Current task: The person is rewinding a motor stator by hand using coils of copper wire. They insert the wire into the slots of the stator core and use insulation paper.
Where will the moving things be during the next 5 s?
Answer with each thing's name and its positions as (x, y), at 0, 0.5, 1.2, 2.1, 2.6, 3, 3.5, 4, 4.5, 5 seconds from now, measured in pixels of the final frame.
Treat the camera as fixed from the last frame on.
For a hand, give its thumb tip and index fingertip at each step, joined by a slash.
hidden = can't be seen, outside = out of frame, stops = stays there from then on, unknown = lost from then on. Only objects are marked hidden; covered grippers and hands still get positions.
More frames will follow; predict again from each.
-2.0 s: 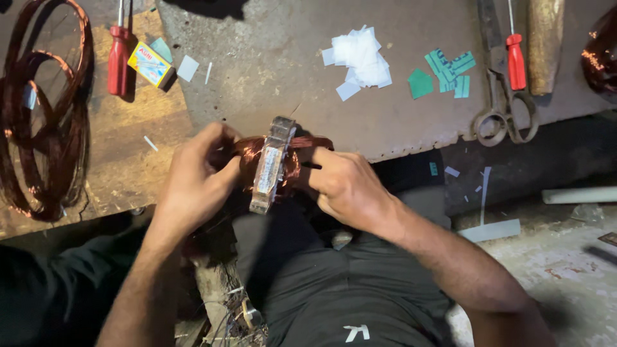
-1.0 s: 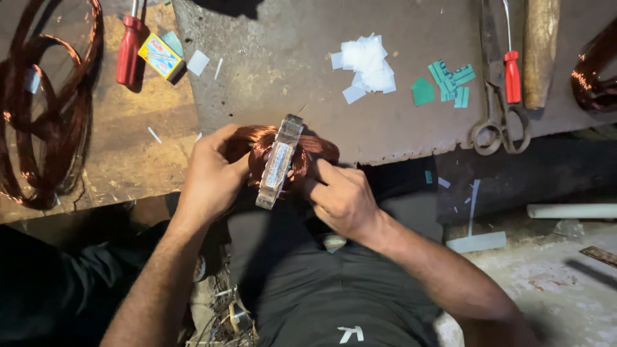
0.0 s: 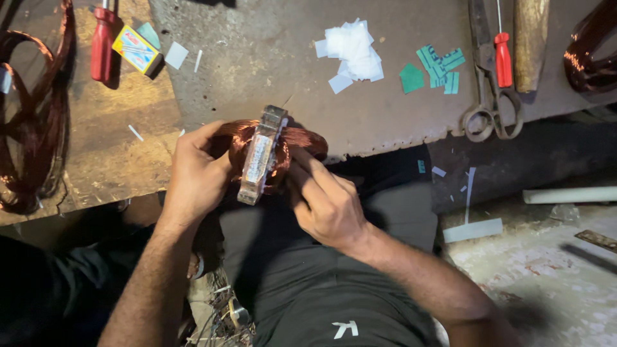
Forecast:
copper wire coil: (303, 140) (301, 140) (298, 138) (294, 155) (294, 148) (288, 144) (299, 148) (286, 140) stops
left hand: (250, 142)/(253, 129) (246, 146)/(251, 131) (232, 152)/(234, 146) (231, 148)/(247, 129) (228, 153)/(241, 141) (231, 150)/(245, 137) (239, 147)/(254, 126) (236, 140)/(251, 124) (232, 140)/(242, 121) (235, 135)/(244, 119)
right hand: (294, 182)/(290, 161) (285, 189)/(284, 161) (309, 157)/(309, 125) (312, 161)/(310, 147) (307, 143)/(303, 136) (304, 155)/(288, 136) (325, 151)/(319, 134) (305, 155)/(291, 143) (311, 145)/(293, 132) (304, 142)/(299, 141)

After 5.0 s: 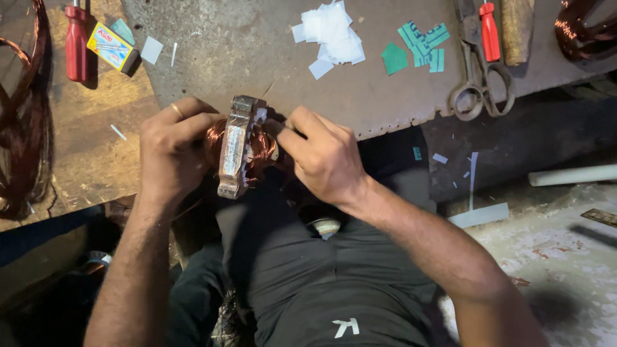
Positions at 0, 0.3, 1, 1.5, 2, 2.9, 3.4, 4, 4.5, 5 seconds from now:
copper wire coil: (270, 140) (268, 141) (268, 139) (268, 140) (270, 141) (273, 138) (292, 152) (266, 145) (292, 163) (295, 157)
left hand: (220, 135)/(226, 118) (220, 135)/(226, 117) (221, 132)/(226, 113) (230, 127)/(229, 121) (215, 132)/(223, 116) (240, 132)/(252, 90) (221, 130)/(229, 109) (230, 146)/(232, 130) (233, 133)/(232, 121) (254, 146)/(256, 102)
right hand: (289, 138)/(283, 137) (286, 143)/(277, 132) (288, 141)/(275, 133) (286, 141)/(283, 136) (286, 135)/(284, 134) (297, 140)/(286, 136) (319, 149)/(314, 138) (286, 171)/(288, 176) (340, 167)/(342, 157) (327, 176)/(319, 170)

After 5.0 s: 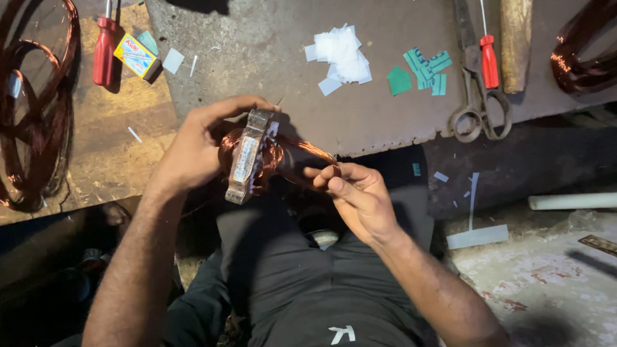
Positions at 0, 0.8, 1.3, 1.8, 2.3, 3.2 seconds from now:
metal stator core with copper windings: (249, 156) (240, 170) (244, 172) (263, 166) (259, 160) (254, 162)
copper wire coil: (305, 161) (299, 153) (297, 136) (291, 160) (289, 151) (283, 154)
left hand: (266, 149)/(270, 107) (263, 152)/(243, 112) (266, 160)/(256, 110) (280, 152)/(290, 116) (261, 142)/(257, 100) (246, 164)/(257, 157)
right hand: (334, 182)/(327, 175) (365, 178)/(352, 163) (336, 139)/(317, 121) (299, 193)/(301, 194) (287, 185)/(280, 177) (286, 185)/(282, 176)

